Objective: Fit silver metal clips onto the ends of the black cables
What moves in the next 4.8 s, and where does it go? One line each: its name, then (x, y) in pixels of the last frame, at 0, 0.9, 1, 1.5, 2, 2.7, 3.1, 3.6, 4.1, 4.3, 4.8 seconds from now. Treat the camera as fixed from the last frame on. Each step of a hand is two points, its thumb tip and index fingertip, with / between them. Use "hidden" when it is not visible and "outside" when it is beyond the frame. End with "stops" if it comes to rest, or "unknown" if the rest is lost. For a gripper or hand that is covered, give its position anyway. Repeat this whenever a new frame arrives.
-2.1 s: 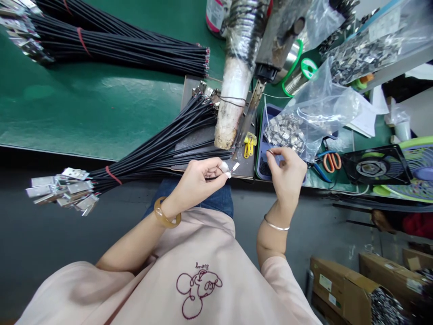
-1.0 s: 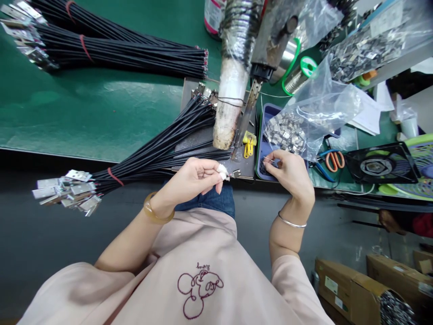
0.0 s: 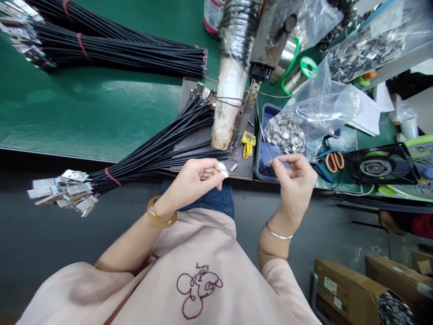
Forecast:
black cable: (168, 173) (167, 173) (167, 173) (166, 174) (169, 172) (169, 172) (172, 176) (170, 157) hidden hidden hidden
black cable: hidden hidden hidden hidden hidden hidden hidden (221, 156) (169, 176) stops
silver metal clip: hidden hidden hidden hidden hidden hidden hidden (285, 149) (252, 178) (236, 171) (231, 169)
strand of solder wire: hidden hidden hidden hidden hidden (249, 143) (287, 158) (274, 114) (260, 148) (247, 142) (246, 145)
left hand: (227, 177)/(223, 182) (228, 178)/(224, 181) (228, 178)/(224, 181) (226, 172)/(226, 179) (228, 165)/(227, 170) (228, 167)/(226, 173) (226, 193)/(227, 199) (216, 159)/(218, 157) (223, 178)/(232, 177) (225, 177)/(228, 177) (226, 173)/(226, 177)
right hand: (271, 161)/(272, 165) (232, 177)/(231, 175) (233, 177)/(230, 176) (260, 175)/(261, 171) (236, 169)/(236, 174) (235, 171)/(234, 176) (296, 185)/(303, 179) (286, 151)/(285, 154) (257, 175)/(261, 182) (239, 174)/(237, 174) (236, 177)/(233, 176)

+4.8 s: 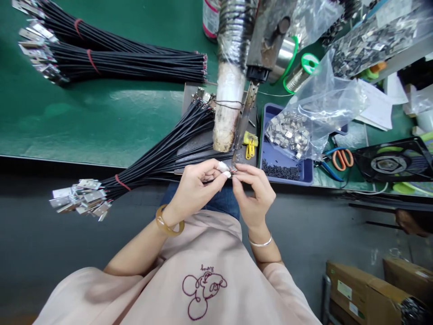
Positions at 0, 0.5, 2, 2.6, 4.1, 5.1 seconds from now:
left hand: (228, 175)/(229, 179) (229, 178)/(230, 181) (226, 168)/(227, 177) (227, 171)/(229, 177) (227, 172)/(230, 176) (227, 169)/(231, 167)
right hand: (239, 178)/(235, 177) (244, 176)/(243, 176) (236, 175)/(236, 181) (238, 176)/(237, 180) (239, 174)/(237, 180) (236, 170)/(235, 175)

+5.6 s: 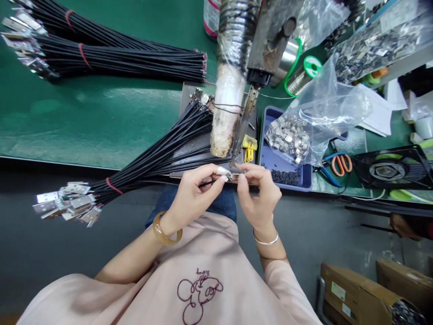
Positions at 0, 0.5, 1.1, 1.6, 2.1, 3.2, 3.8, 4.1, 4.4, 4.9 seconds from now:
silver metal clip: (234, 177) (233, 179) (235, 193) (232, 170) (231, 174) (231, 175) (231, 176) (235, 180) (228, 174) (233, 177)
strand of solder wire: hidden (242, 155) (281, 129) (257, 146) (247, 147) (249, 146) (250, 145) (250, 146) (245, 146) (251, 143)
left hand: (226, 178)/(230, 181) (223, 182)/(224, 190) (226, 191)/(228, 196) (224, 178)/(223, 179) (226, 180)/(222, 181) (225, 175)/(226, 178) stops
right hand: (240, 176)/(240, 180) (242, 184)/(238, 184) (286, 166)/(283, 170) (258, 173)/(258, 174) (236, 174)/(231, 179) (235, 180)/(236, 182) (234, 178)/(237, 182) (240, 178)/(240, 179) (233, 174)/(232, 178) (242, 178)/(242, 182)

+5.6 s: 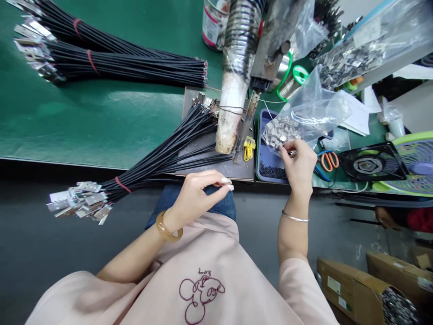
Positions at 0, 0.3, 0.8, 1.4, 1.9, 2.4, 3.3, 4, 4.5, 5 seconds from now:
black cable: hidden (176, 167) (177, 181) (178, 180) (174, 181) (175, 178) (177, 174) stops
silver metal clip: hidden (276, 150) (248, 171) (234, 172) (232, 172) (237, 172) (237, 162) (236, 169) stops
strand of solder wire: (272, 118) (271, 112) (257, 143) hidden hidden (249, 150) (249, 145) hidden hidden hidden
left hand: (229, 184)/(230, 188) (219, 161)/(220, 166) (228, 179)/(234, 180) (234, 180)/(231, 189) (233, 185)/(233, 187) (232, 177)/(229, 179) (229, 167)/(231, 169) (230, 172)/(233, 178) (230, 168)/(233, 172) (229, 169)/(234, 171)
right hand: (281, 146)/(283, 152) (276, 152)/(279, 155) (253, 175)/(253, 178) (238, 180)/(234, 179) (239, 178)/(235, 177) (242, 182)/(242, 180) (236, 175)/(236, 180) (241, 173)/(240, 176) stops

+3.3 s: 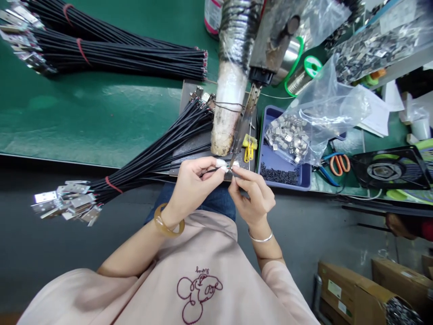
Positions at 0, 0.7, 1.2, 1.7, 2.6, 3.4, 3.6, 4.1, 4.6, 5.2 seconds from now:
silver metal clip: (234, 165) (233, 173) (233, 168) (232, 170) (233, 173) (232, 169) (234, 171) (236, 178) (232, 184) (233, 171)
left hand: (225, 170)/(228, 172) (226, 176)/(230, 182) (226, 171)/(230, 175) (226, 172)/(231, 174) (228, 176)/(230, 176) (226, 171)/(229, 174) (226, 172)/(228, 175) (227, 179)/(232, 182) (225, 188)/(223, 194) (220, 183)/(226, 185)
right hand: (233, 178)/(232, 185) (238, 177)/(237, 181) (236, 175)/(233, 179) (237, 176)/(234, 180) (236, 177)/(233, 182) (235, 173)/(233, 177) (236, 178)/(233, 182) (242, 178)/(243, 180) (234, 184)/(232, 187) (227, 182)/(229, 181)

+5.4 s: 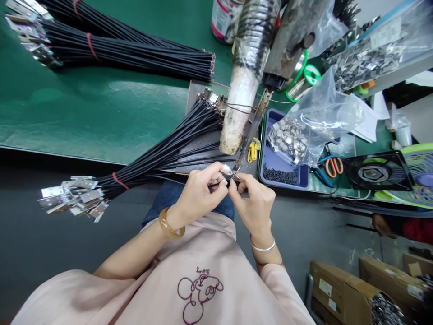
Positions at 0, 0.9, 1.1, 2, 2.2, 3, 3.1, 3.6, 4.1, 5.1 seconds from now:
silver metal clip: (235, 172) (244, 179) (243, 176) (241, 169) (241, 168) (241, 169) (240, 169) (241, 175) (241, 175) (236, 174)
strand of solder wire: hidden (271, 121) (271, 122) (271, 125) (266, 146) (257, 145) (257, 144) (259, 145) (263, 150) (256, 143)
left hand: (226, 185)/(232, 181) (238, 182)/(236, 187) (237, 180)/(235, 185) (233, 178)/(231, 179) (231, 177)/(228, 179) (232, 177)/(228, 179) (232, 178)/(229, 181) (231, 177)/(230, 187) (232, 174)/(233, 182) (231, 172)/(230, 180)
right hand: (234, 180)/(233, 179) (267, 157)/(266, 158) (267, 162)/(264, 163) (272, 160)/(274, 163) (254, 175)/(253, 176) (240, 174)/(237, 181) (238, 173)/(235, 182) (244, 176)/(240, 178) (261, 178)/(262, 174) (241, 175)/(241, 179)

